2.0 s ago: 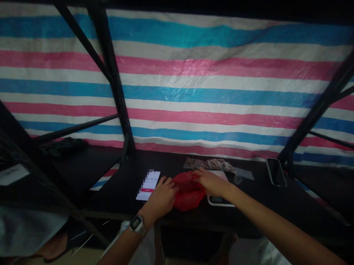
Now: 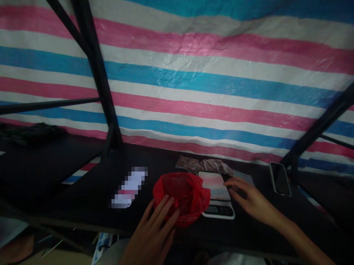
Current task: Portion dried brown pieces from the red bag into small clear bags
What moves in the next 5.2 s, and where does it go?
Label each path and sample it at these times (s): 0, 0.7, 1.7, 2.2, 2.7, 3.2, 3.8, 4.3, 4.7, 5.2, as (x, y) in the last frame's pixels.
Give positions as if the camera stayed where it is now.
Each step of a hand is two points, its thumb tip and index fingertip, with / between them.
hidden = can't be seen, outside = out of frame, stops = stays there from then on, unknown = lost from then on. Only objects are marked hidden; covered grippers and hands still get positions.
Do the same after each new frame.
red plastic bag of dried brown pieces: (181, 197) (170, 196) (182, 192) (176, 190) stops
small clear zip bag: (227, 169) (227, 169) (229, 164) (197, 162) (188, 162) (201, 172) (196, 169) (200, 168) stops
left hand: (166, 226)/(179, 212) (161, 208)/(163, 186) (173, 190)/(181, 181) (203, 165)/(201, 166) (190, 160)/(189, 164) (204, 166)/(200, 173) (199, 173)/(194, 181) (203, 174)/(201, 175) (204, 173)/(199, 175) (200, 168)/(198, 171)
right hand: (227, 187)/(220, 184) (180, 211)/(174, 178) (224, 151)/(228, 152) (194, 169)/(191, 169) (222, 207)/(221, 212) (204, 173)/(204, 175) (194, 170)/(194, 172) (199, 167)/(197, 169) (200, 169)/(197, 172) (202, 166)/(198, 169)

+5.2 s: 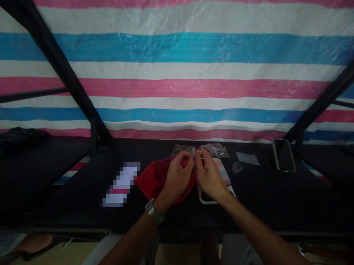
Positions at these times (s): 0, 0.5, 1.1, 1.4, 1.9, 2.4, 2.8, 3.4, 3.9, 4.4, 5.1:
small clear zip bag: (194, 155) hidden hidden hidden hidden (112, 188) hidden (243, 172) stops
small clear zip bag: (223, 152) (223, 152) (223, 152) (223, 152) (223, 152) (223, 152) (223, 152) (223, 152) (217, 150) (184, 155) (181, 161)
left hand: (194, 156)/(193, 160) (167, 148)/(168, 154) (152, 169)/(148, 165) (149, 169)/(154, 161) (165, 160)/(173, 162) (164, 161)/(171, 162) (162, 154)/(167, 154) (164, 154)/(168, 159) (164, 157)/(167, 164) (185, 155)/(184, 161) (180, 160)/(181, 167)
right hand: (196, 153)/(193, 157) (187, 152)/(187, 145) (173, 164)/(172, 158) (172, 168)/(167, 160) (174, 164)/(171, 153) (177, 164)/(168, 159) (195, 147)/(191, 142) (249, 157)/(244, 153) (218, 152)/(217, 155) (182, 161)/(181, 166) (178, 165)/(180, 168)

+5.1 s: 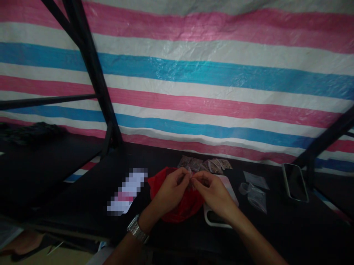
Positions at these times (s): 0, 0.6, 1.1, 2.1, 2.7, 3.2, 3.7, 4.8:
small clear zip bag: (190, 174) (188, 170) (185, 169) (179, 180) (186, 170) (255, 187) hidden hidden
small clear zip bag: (225, 164) (225, 164) (225, 164) (225, 164) (225, 164) (225, 164) (225, 164) (228, 155)
left hand: (191, 174)/(191, 181) (184, 173)/(184, 178) (171, 173)/(176, 168) (171, 175)/(177, 168) (168, 173)/(174, 163) (159, 169)/(167, 165) (162, 168)/(168, 167) (169, 171)/(175, 171)
right hand: (190, 179)/(191, 182) (194, 167)/(195, 168) (186, 170)/(188, 161) (184, 173)/(184, 169) (199, 162)/(200, 161) (268, 181)/(262, 179) unknown

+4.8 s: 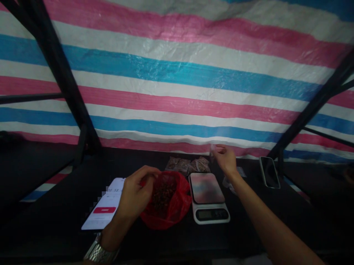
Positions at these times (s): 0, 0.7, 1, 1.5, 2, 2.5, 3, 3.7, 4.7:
small clear zip bag: (213, 153) (176, 176) (172, 176) (173, 177) (173, 174) (164, 184) (163, 186) (163, 187) (236, 188)
left hand: (154, 175)/(161, 175) (177, 174)/(174, 186) (177, 175)/(172, 188) (178, 178)/(169, 188) (167, 175)/(165, 183) (157, 177)/(162, 173) (161, 179)/(168, 177) (159, 180)/(167, 173) (154, 167)/(158, 165)
right hand: (210, 150)/(212, 147) (180, 178)/(183, 170) (173, 179)/(176, 170) (177, 176)/(180, 170) (181, 167)/(180, 169) (170, 179)/(166, 169) (173, 177)/(169, 169) (170, 182)/(168, 171) (219, 166)/(218, 162)

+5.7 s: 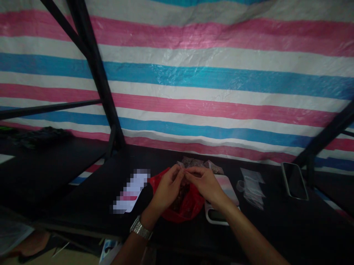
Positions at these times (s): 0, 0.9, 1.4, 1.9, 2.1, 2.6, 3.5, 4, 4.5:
small clear zip bag: (181, 168) (184, 174) (172, 171) (168, 169) (170, 174) (184, 175) (184, 177) (221, 158) (250, 183)
left hand: (187, 168)/(185, 178) (182, 171)/(181, 179) (174, 166)/(174, 166) (177, 174)/(172, 160) (179, 180)/(176, 163) (171, 173)/(169, 161) (165, 176)/(172, 164) (163, 172)/(166, 158) (149, 169)/(142, 155)
right hand: (183, 173)/(181, 176) (191, 170)/(188, 171) (184, 178)/(180, 180) (183, 179)/(179, 179) (178, 178)/(179, 165) (182, 177)/(183, 165) (183, 174)/(184, 163) (224, 155)/(225, 147) (247, 170)/(247, 172)

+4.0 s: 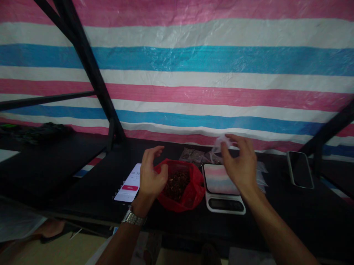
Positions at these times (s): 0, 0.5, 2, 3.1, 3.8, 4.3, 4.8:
small clear zip bag: (221, 146) (252, 173) (255, 173) (255, 173) (255, 173) (255, 173) hidden
small clear zip bag: (217, 159) (217, 159) (189, 158) (171, 162) (177, 168) (188, 159) hidden
left hand: (161, 164)/(163, 149) (147, 161)/(139, 147) (194, 158)/(190, 167) (178, 159)/(173, 153) (182, 175)/(182, 156) (179, 179)/(175, 155) (167, 163)/(166, 153)
right hand: (225, 145)/(226, 136) (250, 160)/(249, 162) (188, 163)/(188, 168) (186, 170)/(183, 171) (178, 175)/(180, 155) (193, 157)/(197, 144) unknown

